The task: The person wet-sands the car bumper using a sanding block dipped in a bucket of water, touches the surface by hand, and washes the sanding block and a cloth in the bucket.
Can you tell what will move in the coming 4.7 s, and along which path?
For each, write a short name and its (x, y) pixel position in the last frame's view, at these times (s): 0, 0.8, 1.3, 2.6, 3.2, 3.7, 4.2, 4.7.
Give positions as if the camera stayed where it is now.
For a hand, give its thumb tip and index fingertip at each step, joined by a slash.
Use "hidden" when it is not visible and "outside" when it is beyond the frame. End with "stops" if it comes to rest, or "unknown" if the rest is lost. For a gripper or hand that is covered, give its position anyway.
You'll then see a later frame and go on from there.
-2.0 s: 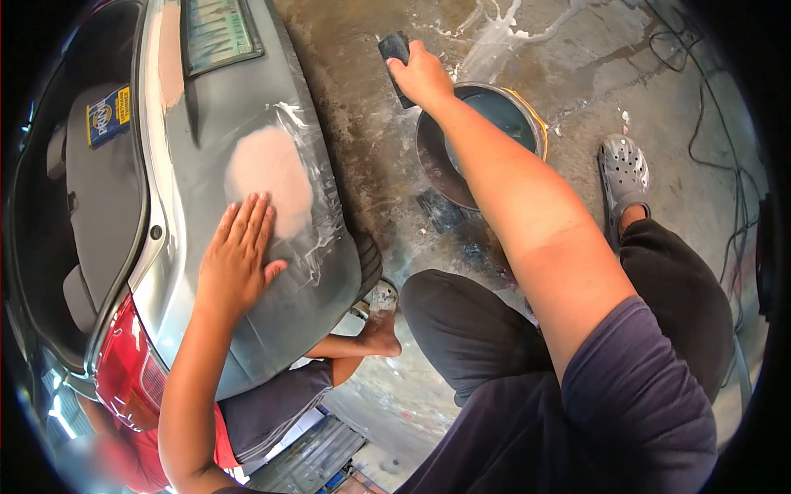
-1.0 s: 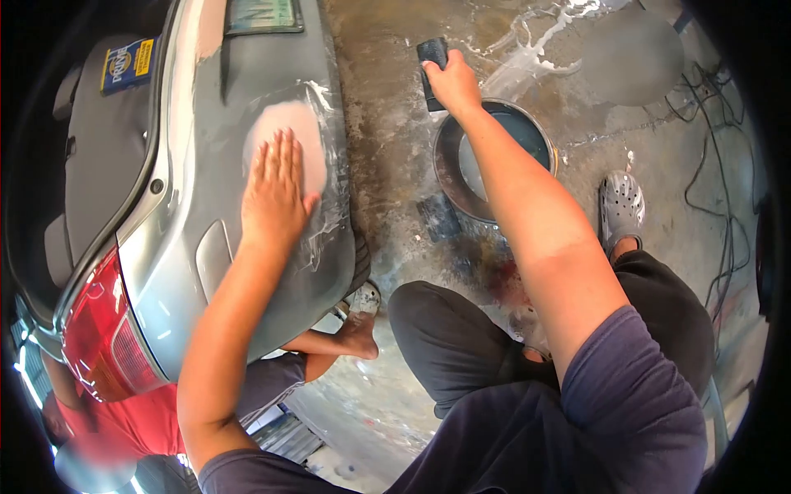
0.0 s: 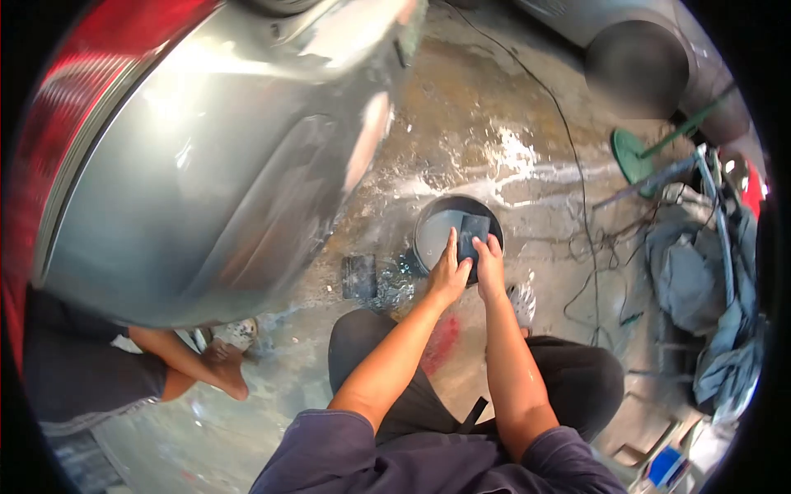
dark sandpaper sheet: (473, 235) (429, 246) (404, 262) (442, 236) (422, 230) (429, 230) (436, 224) (435, 223)
black sanding block: (473, 238) (410, 253) hidden (422, 266) (501, 243) (504, 227) hidden hidden
left hand: (466, 262)/(448, 228) (419, 261)/(407, 242) (404, 281)/(393, 259) (457, 251)/(447, 229) (423, 250)/(414, 238) (430, 243)/(415, 242) (434, 242)/(425, 237) (435, 247)/(428, 237)
right hand: (476, 237)/(472, 233) (346, 176)/(362, 147) (390, 94)/(367, 100) (447, 206)/(453, 192) (436, 239)/(435, 230) (450, 241)/(444, 240) (449, 244)/(447, 241) (436, 246)/(438, 247)

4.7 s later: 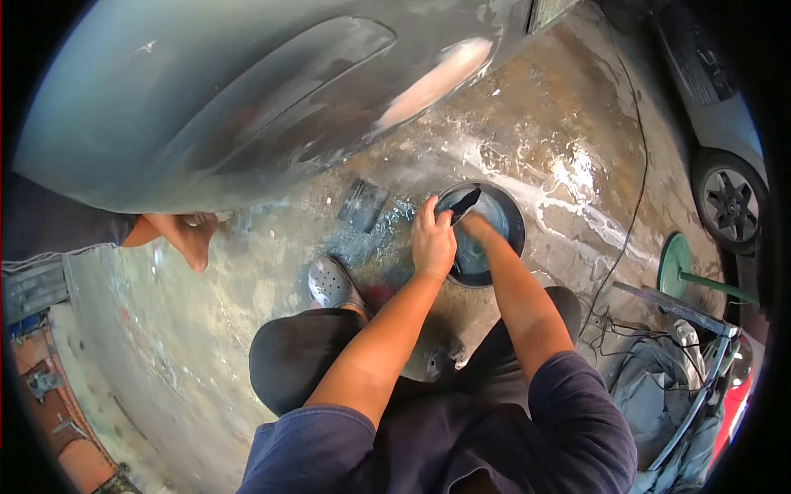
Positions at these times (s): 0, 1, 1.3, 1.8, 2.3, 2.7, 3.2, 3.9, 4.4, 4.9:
dark sandpaper sheet: (463, 204) (468, 204) (471, 204) (470, 205) (472, 205) (469, 205) (469, 188) (461, 184) (452, 168) (484, 168)
left hand: (449, 227)/(448, 213) (449, 225)/(449, 214) (451, 223)/(451, 214) (452, 223)/(451, 214) (454, 223)/(454, 215) (452, 222)/(450, 213) (448, 198)/(444, 183) (447, 169)/(443, 158) (448, 155)/(418, 145) (488, 199)/(478, 164)
right hand: (452, 220)/(454, 221) (448, 218)/(451, 219) (450, 216)/(453, 215) (450, 213)/(453, 213) (448, 215)/(452, 215) (467, 238)/(475, 229) (465, 239)/(473, 226) (456, 230)/(465, 231) (521, 194)/(498, 180) (516, 181)/(501, 171)

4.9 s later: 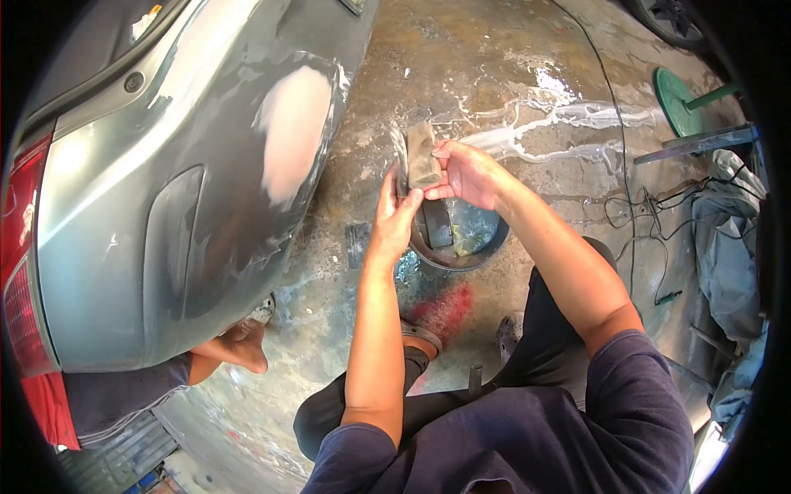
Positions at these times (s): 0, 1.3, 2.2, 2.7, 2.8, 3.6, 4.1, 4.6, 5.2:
dark sandpaper sheet: (400, 161) (383, 181) (402, 183) (425, 158) (425, 159) (466, 106) (455, 102) (459, 106) (441, 125)
tan sanding block: (421, 156) (400, 167) (414, 183) (421, 183) (421, 183) (474, 106) (459, 109) (458, 117) (437, 135)
left hand: (418, 186)/(398, 159) (382, 175)/(385, 167) (400, 179)/(393, 172) (404, 174)/(400, 164) (405, 174)/(400, 166) (475, 186)/(478, 200) (257, 212)/(279, 140) (310, 182)/(327, 126) (257, 229)/(279, 156)
right hand: (436, 149)/(420, 150) (409, 201)/(411, 153) (430, 180)/(414, 155) (439, 176)/(424, 160) (439, 179)/(425, 161) (470, 118)/(475, 104) (455, 99)/(449, 110) (462, 98)/(449, 106) (462, 107)/(435, 114)

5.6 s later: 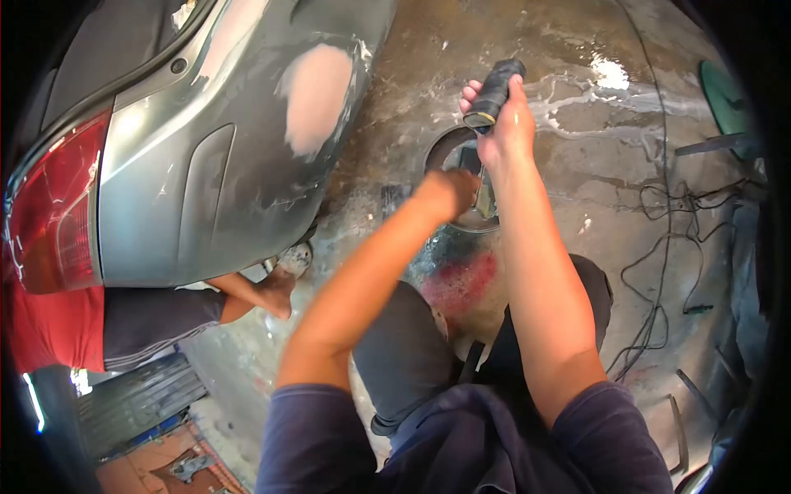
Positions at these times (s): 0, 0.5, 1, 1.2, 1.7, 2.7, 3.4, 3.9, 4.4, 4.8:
dark sandpaper sheet: (493, 94) (541, 166) (505, 199) (490, 149) (499, 149) (366, 110) (301, 146) (301, 132) (302, 85) (297, 103)
tan sanding block: (489, 101) (537, 175) (502, 204) (489, 152) (496, 156) (367, 112) (304, 142) (304, 129) (305, 85) (300, 102)
light green cloth: (484, 198) (483, 211) (358, 208) (453, 196) (409, 159) (258, 107) (244, 120) (247, 124) stops
left hand: (467, 200)/(466, 189) (491, 193)/(494, 195) (320, 170)/(340, 141) (434, 174)/(424, 146) (383, 136)/(415, 130) (250, 124)/(271, 85) (231, 118)/(244, 94) (232, 117)/(246, 98) stops
right hand: (516, 77)/(484, 81) (558, 149)/(535, 151) (519, 179)/(504, 179) (484, 159)/(476, 153) (525, 142)/(486, 126) (361, 118)/(393, 104) (289, 149)/(313, 122) (289, 134)/(311, 103) (297, 91)/(315, 63) (291, 110)/(312, 80)

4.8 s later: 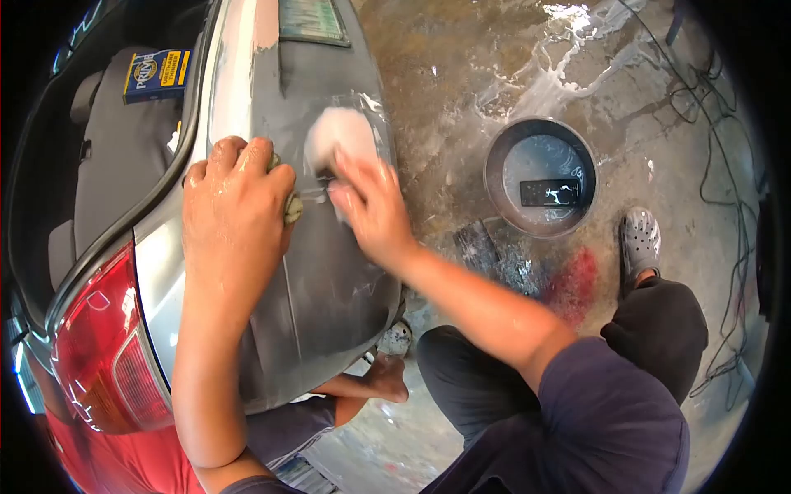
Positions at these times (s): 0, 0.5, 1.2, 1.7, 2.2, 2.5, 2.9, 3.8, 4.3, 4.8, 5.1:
dark sandpaper sheet: (331, 175) (321, 111) (347, 202) (338, 188) (335, 163) (331, 103) (329, 117) (322, 131) (322, 94) (322, 97) (330, 123)
tan sanding block: (334, 173) (324, 111) (348, 199) (340, 185) (338, 160) (334, 102) (333, 117) (324, 131) (325, 93) (325, 97) (332, 122)
light green cloth: (290, 205) (295, 202) hidden hidden hidden hidden hidden (273, 158) (182, 179) stops
left hand: (271, 208)/(273, 188) (278, 200)/(283, 183) (281, 192)/(284, 178) (282, 207)/(277, 186) (282, 206)/(278, 184) (278, 204)/(278, 184) (278, 204)/(279, 185) (270, 165)/(266, 155) (267, 164)/(270, 160) (277, 167)/(274, 162) (278, 158)/(280, 161)
right hand: (328, 185)/(334, 146) (324, 127)/(331, 101) (337, 203)/(342, 169) (326, 194)/(333, 156) (334, 175)/(340, 137) (331, 114)/(336, 91) (334, 133)/(341, 107) (325, 148)/(332, 120) (322, 119)/(332, 96) (320, 118)/(330, 98) (321, 136)/(333, 113)

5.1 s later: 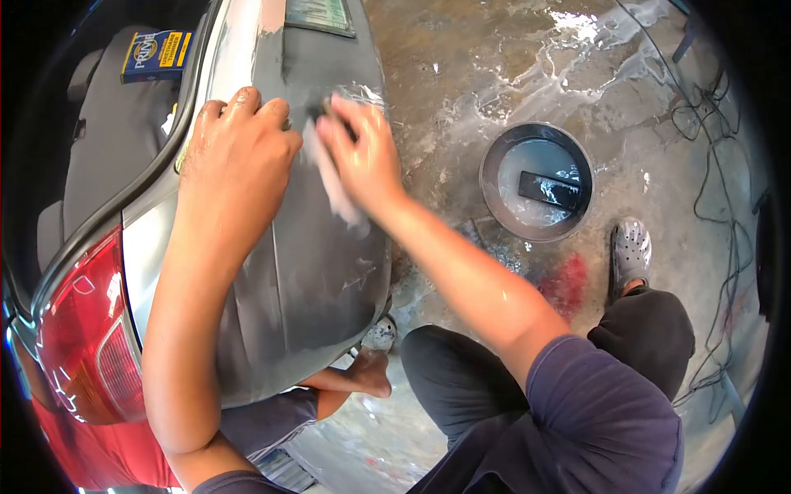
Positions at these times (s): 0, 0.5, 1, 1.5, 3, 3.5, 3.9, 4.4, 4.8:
dark sandpaper sheet: (330, 112) (328, 77) (331, 92) (328, 130) (323, 145) (333, 91) (322, 89) (324, 75) (332, 88)
tan sanding block: (332, 112) (331, 77) (333, 92) (332, 129) (326, 144) (336, 91) (326, 89) (329, 75) (335, 88)
right hand: (321, 126)/(334, 102) (323, 99)/(337, 81) (328, 120)/(338, 96) (331, 154)/(339, 124) (320, 156)/(333, 127) (326, 115)/(341, 94) (316, 106)/(333, 85) (317, 95)/(334, 74) (329, 113)/(340, 93)

